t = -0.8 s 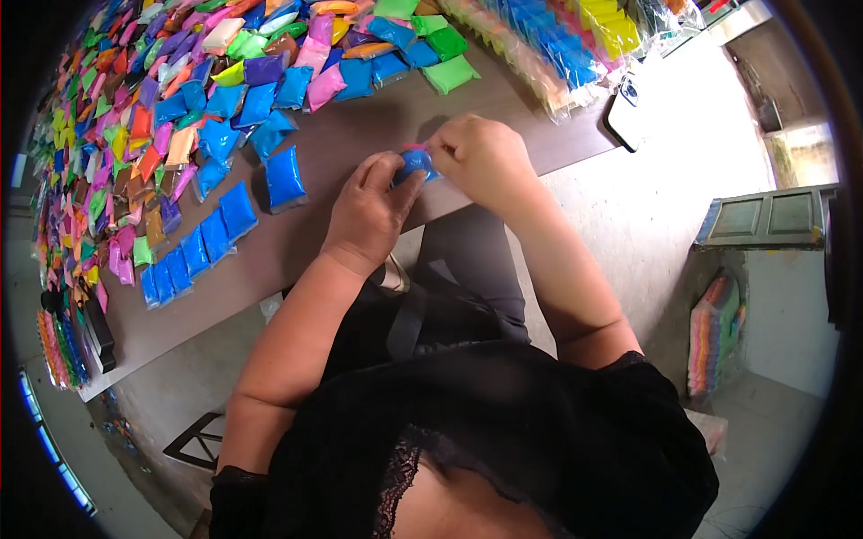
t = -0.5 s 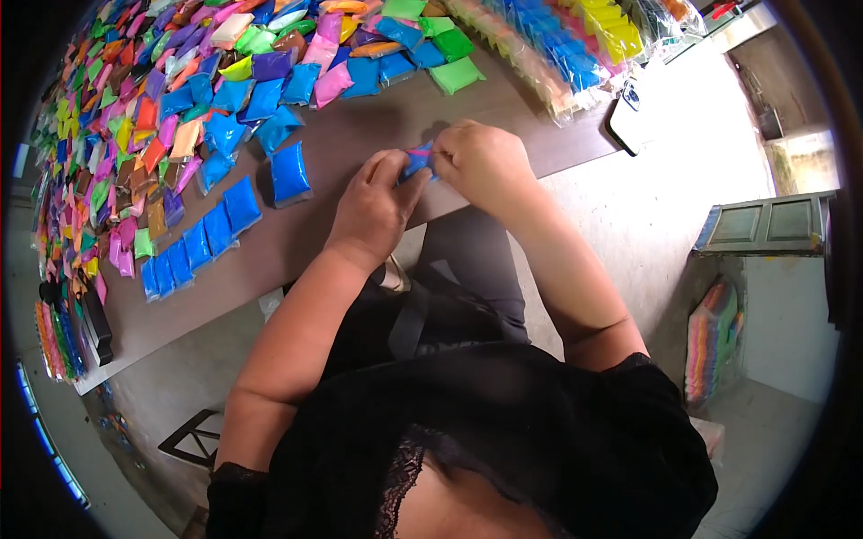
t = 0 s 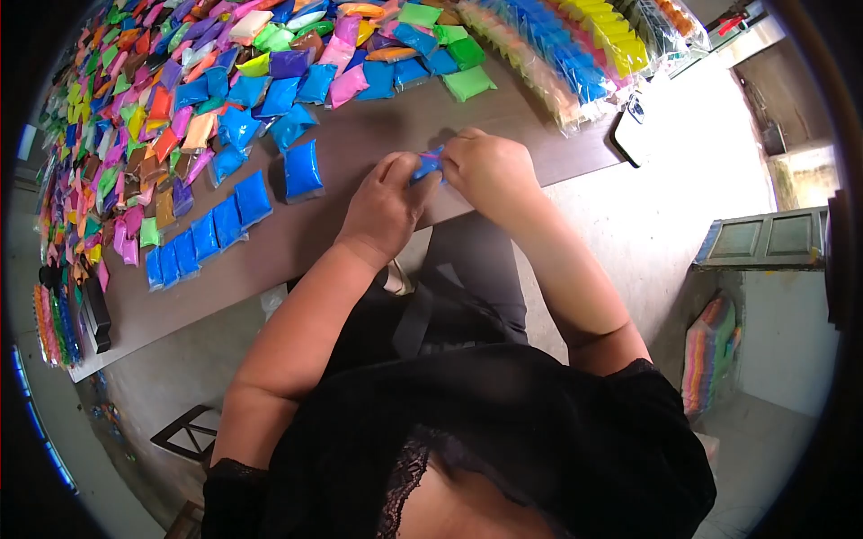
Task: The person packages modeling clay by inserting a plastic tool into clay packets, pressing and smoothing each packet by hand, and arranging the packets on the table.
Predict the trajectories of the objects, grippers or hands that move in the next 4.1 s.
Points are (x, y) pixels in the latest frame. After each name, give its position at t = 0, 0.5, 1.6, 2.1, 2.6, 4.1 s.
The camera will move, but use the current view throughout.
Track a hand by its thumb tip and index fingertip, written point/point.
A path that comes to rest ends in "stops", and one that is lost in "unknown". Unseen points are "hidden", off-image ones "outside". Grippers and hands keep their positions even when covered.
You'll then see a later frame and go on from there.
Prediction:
blue clay packet: (429, 164) (428, 163) (562, 265) (512, 103) (545, 260) (470, 148)
small pink plastic tool: (431, 158) hidden (611, 182) (530, 154) (555, 144) (651, 168)
left hand: (424, 192)/(435, 181) (425, 189)/(432, 180) (539, 262)/(540, 232) (515, 118)/(499, 98) (538, 274)/(540, 246) (471, 171)/(465, 116)
right hand: (448, 157)/(455, 155) (447, 159)/(456, 155) (593, 177)/(593, 173) (543, 165)/(547, 156) (555, 149)/(559, 148) (632, 162)/(637, 164)

